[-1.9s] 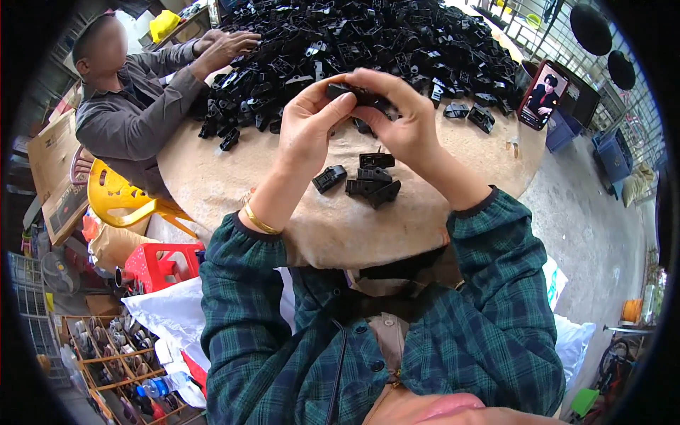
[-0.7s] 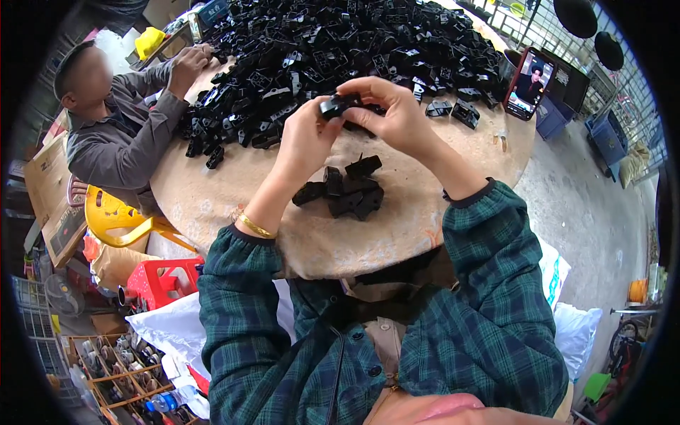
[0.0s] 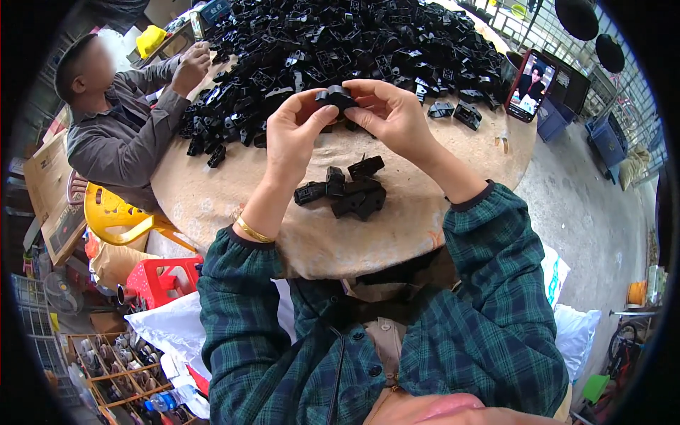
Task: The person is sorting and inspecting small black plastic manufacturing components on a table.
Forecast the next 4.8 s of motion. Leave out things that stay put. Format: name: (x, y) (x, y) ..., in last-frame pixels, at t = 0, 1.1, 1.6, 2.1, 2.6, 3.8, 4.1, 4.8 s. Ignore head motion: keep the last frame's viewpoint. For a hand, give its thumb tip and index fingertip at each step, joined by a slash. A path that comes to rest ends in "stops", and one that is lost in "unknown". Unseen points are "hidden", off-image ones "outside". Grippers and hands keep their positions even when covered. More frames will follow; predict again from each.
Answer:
black plastic buckle: (336, 100) (336, 209) stops
black plastic buckle body: hidden hidden (344, 115) (346, 115) (340, 107) (319, 171) stops
black plastic buckle lever: (441, 109) (441, 109) (441, 109) (391, 91) (350, 103) hidden hidden hidden
black plastic buckle body: hidden (361, 133) (361, 133) (361, 133) (361, 133) (361, 133) (359, 136) (316, 98)
black plastic buckle lever: (467, 115) (467, 115) (467, 115) (467, 115) (467, 115) (469, 114) (426, 102) (339, 86)
left hand: (333, 107)/(326, 90) (363, 150)/(355, 143) (349, 128)/(347, 101) (352, 116)/(353, 96) (343, 116)/(340, 96) (355, 149)/(347, 142) (359, 136)/(367, 117) (334, 100)/(330, 91)
right hand: (350, 113)/(344, 85) (373, 110)/(377, 96) (438, 73)/(438, 67) (396, 103)/(400, 98) (365, 115)/(359, 90) (467, 101)/(476, 93) (427, 107)/(438, 96) (349, 100)/(344, 78)

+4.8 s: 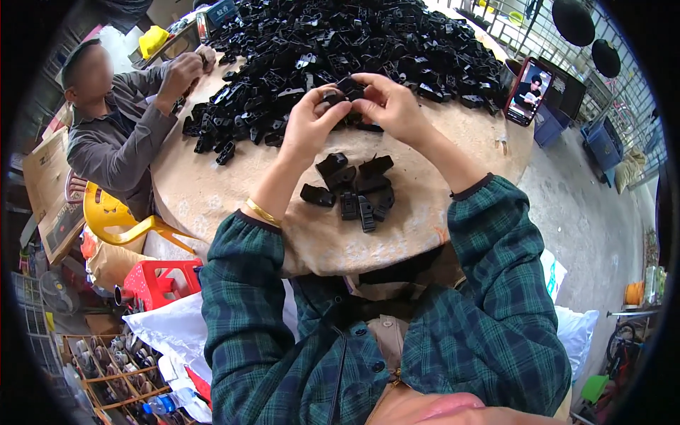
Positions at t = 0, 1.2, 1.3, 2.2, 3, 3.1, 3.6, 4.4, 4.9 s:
black plastic buckle body: (334, 98) (349, 103) (345, 103) (349, 96) (344, 115) (349, 134) hidden hidden hidden
black plastic buckle lever: (352, 88) (358, 105) (353, 105) (352, 99) (346, 117) (351, 137) hidden hidden hidden
black plastic buckle body: hidden hidden hidden hidden hidden hidden (373, 128) (336, 106) (331, 108)
black plastic buckle lever: hidden hidden hidden hidden (407, 112) (407, 112) (402, 105) (358, 97) (353, 105)
left hand: (346, 102)/(342, 93) (344, 105)/(352, 100) (339, 106)/(346, 102) (343, 115)/(340, 96) (347, 115)/(342, 102) (353, 124)/(349, 110) (372, 136)/(372, 115) (341, 104)/(338, 93) (336, 109)/(323, 88)
right hand: (358, 103)/(355, 81) (372, 107)/(354, 96) (365, 110)/(347, 98) (357, 110)/(352, 90) (405, 65)/(397, 61) (410, 68)/(406, 66) (406, 107)/(400, 100) (367, 95)/(356, 85) (359, 103)/(354, 99)

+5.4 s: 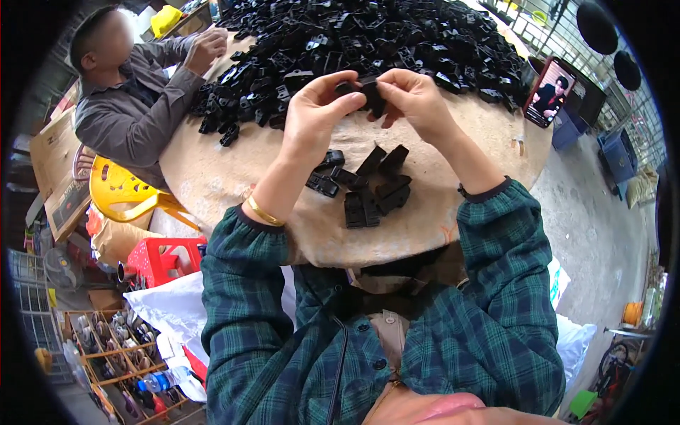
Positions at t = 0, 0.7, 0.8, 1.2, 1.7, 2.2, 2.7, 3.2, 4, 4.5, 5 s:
black plastic buckle body: (353, 91) (362, 94) (365, 93) (348, 91) (366, 124) hidden hidden hidden hidden hidden hidden
black plastic buckle lever: (371, 96) (367, 87) (371, 89) (354, 91) (369, 124) hidden hidden hidden hidden hidden hidden
black plastic buckle body: hidden hidden hidden hidden hidden hidden (337, 80) (368, 94) (358, 75) (363, 74) (349, 86)
black plastic buckle lever: hidden hidden hidden hidden hidden (414, 73) (379, 89) (395, 93) (368, 74) (370, 76) (359, 89)
left hand: (360, 98)/(355, 78) (361, 104)/(358, 84) (361, 101)/(357, 80) (360, 95)/(354, 78) (373, 121)/(373, 108) (364, 97)/(364, 67) (334, 85)/(330, 71) (365, 97)/(369, 83) (355, 84)/(353, 65) (357, 81)/(355, 64) (354, 78)/(364, 75)
right hand: (376, 84)/(370, 90) (376, 86)/(367, 82) (380, 88)/(371, 82) (371, 98)/(361, 86) (419, 59)/(417, 48) (417, 80)/(420, 66) (385, 81)/(378, 75) (398, 81)/(397, 78) (379, 92)/(373, 64) (378, 90)/(375, 65) (363, 103)/(360, 71)

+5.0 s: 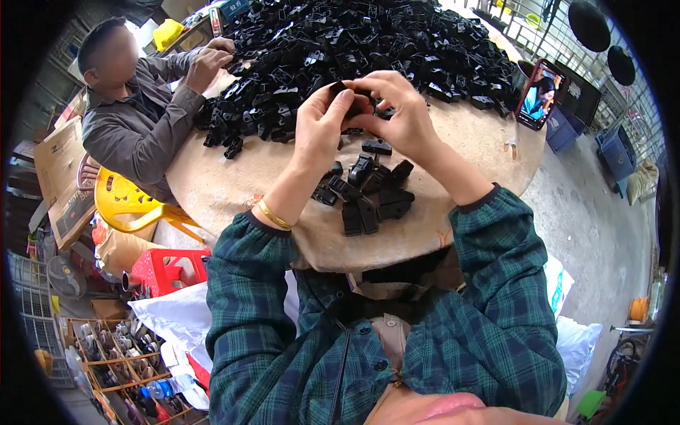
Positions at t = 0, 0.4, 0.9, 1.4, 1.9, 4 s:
black plastic buckle body: (345, 99) (377, 152) hidden hidden hidden hidden
black plastic buckle lever: (355, 102) (383, 152) hidden hidden hidden hidden
black plastic buckle: hidden hidden hidden (384, 144) (373, 124) (360, 97)
left hand: (349, 91)/(359, 88) (390, 157)/(389, 138) (379, 141)/(387, 124) (382, 151)/(389, 137) (377, 133)/(374, 118) (362, 109)/(362, 94)
right hand: (359, 115)/(355, 85) (476, 60)/(492, 53) (414, 64)/(429, 59) (476, 95)/(493, 88) (386, 67)/(403, 47) (376, 109)/(365, 82)

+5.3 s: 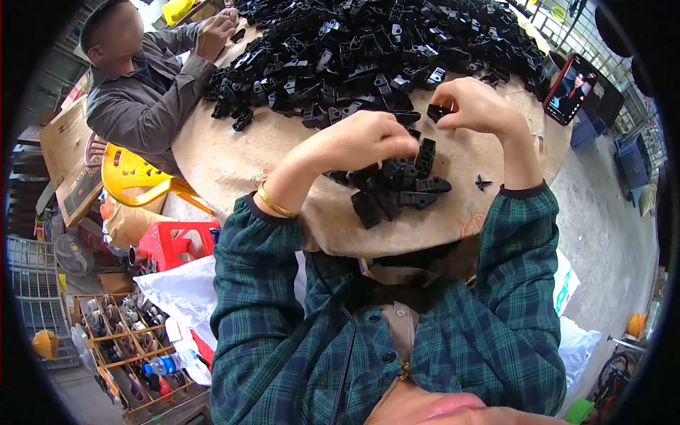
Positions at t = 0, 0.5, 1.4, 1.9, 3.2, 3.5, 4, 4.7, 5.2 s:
black plastic buckle body: hidden (394, 81) (384, 72) (392, 109) hidden hidden hidden hidden hidden
black plastic buckle lever: (439, 112) (415, 61) (395, 72) (395, 111) hidden hidden hidden hidden hidden
black plastic buckle: hidden hidden hidden hidden (396, 71) (384, 75) (378, 76) hidden hidden
black plastic buckle body: hidden hidden hidden hidden hidden hidden hidden (410, 93) (393, 60)
black plastic buckle lever: hidden hidden hidden hidden hidden hidden hidden (459, 44) (403, 60)
left hand: (408, 147)/(408, 142) (398, 95)/(395, 81) (393, 80)/(388, 62) (399, 121)/(396, 95) (394, 81)/(390, 62) (392, 78)/(389, 62) (394, 88)/(388, 59) (402, 108)/(414, 99) (392, 69)/(391, 55)
right hand: (444, 120)/(440, 99) (427, 54)/(414, 46) (399, 69)/(394, 62) (480, 58)/(471, 48) (414, 66)/(405, 69) (406, 70)/(405, 66) (448, 42)/(439, 41) (449, 49)/(453, 36) (410, 73)/(404, 47)

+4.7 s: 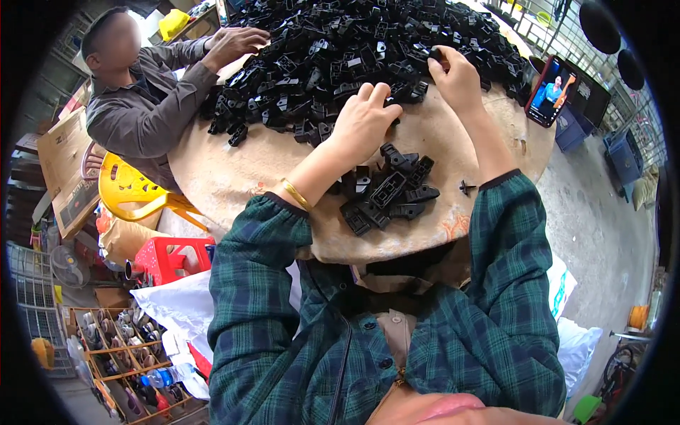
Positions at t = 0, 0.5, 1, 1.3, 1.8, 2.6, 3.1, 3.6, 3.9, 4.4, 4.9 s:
black plastic buckle body: (391, 106) (372, 77) (364, 84) hidden hidden hidden hidden hidden hidden hidden hidden
black plastic buckle lever: (437, 56) (382, 76) (379, 86) hidden hidden hidden hidden hidden hidden hidden hidden
black plastic buckle body: hidden hidden hidden hidden (369, 122) (371, 90) (375, 90) (355, 81) (370, 101) hidden hidden
black plastic buckle lever: hidden hidden hidden hidden (387, 132) (379, 90) (384, 90) (363, 84) (373, 106) hidden hidden
black plastic buckle body: hidden hidden hidden hidden hidden (396, 144) (396, 144) (396, 144) (396, 144) (401, 142) (372, 93)
black plastic buckle lever: hidden hidden hidden hidden hidden (479, 80) (479, 80) (479, 80) (478, 80) (476, 80) (410, 56)
left hand: (384, 122)/(395, 112) (372, 85)/(371, 72) (370, 86)/(371, 72) (381, 137)/(382, 120) (358, 124)/(377, 109) (372, 97)/(370, 84) (376, 103)/(372, 85) (366, 86)/(367, 75) (375, 102)/(376, 90) (394, 149)/(400, 134) (371, 90)/(379, 90)
right hand: (428, 62)/(431, 48) (389, 88)/(382, 64) (375, 99)/(377, 60) (406, 92)/(400, 82) (395, 138)/(383, 125) (388, 93)/(380, 92) (392, 93)/(387, 90) (381, 90)/(380, 72) (418, 61)/(408, 55) (474, 88)/(477, 73) (419, 66)/(407, 45)

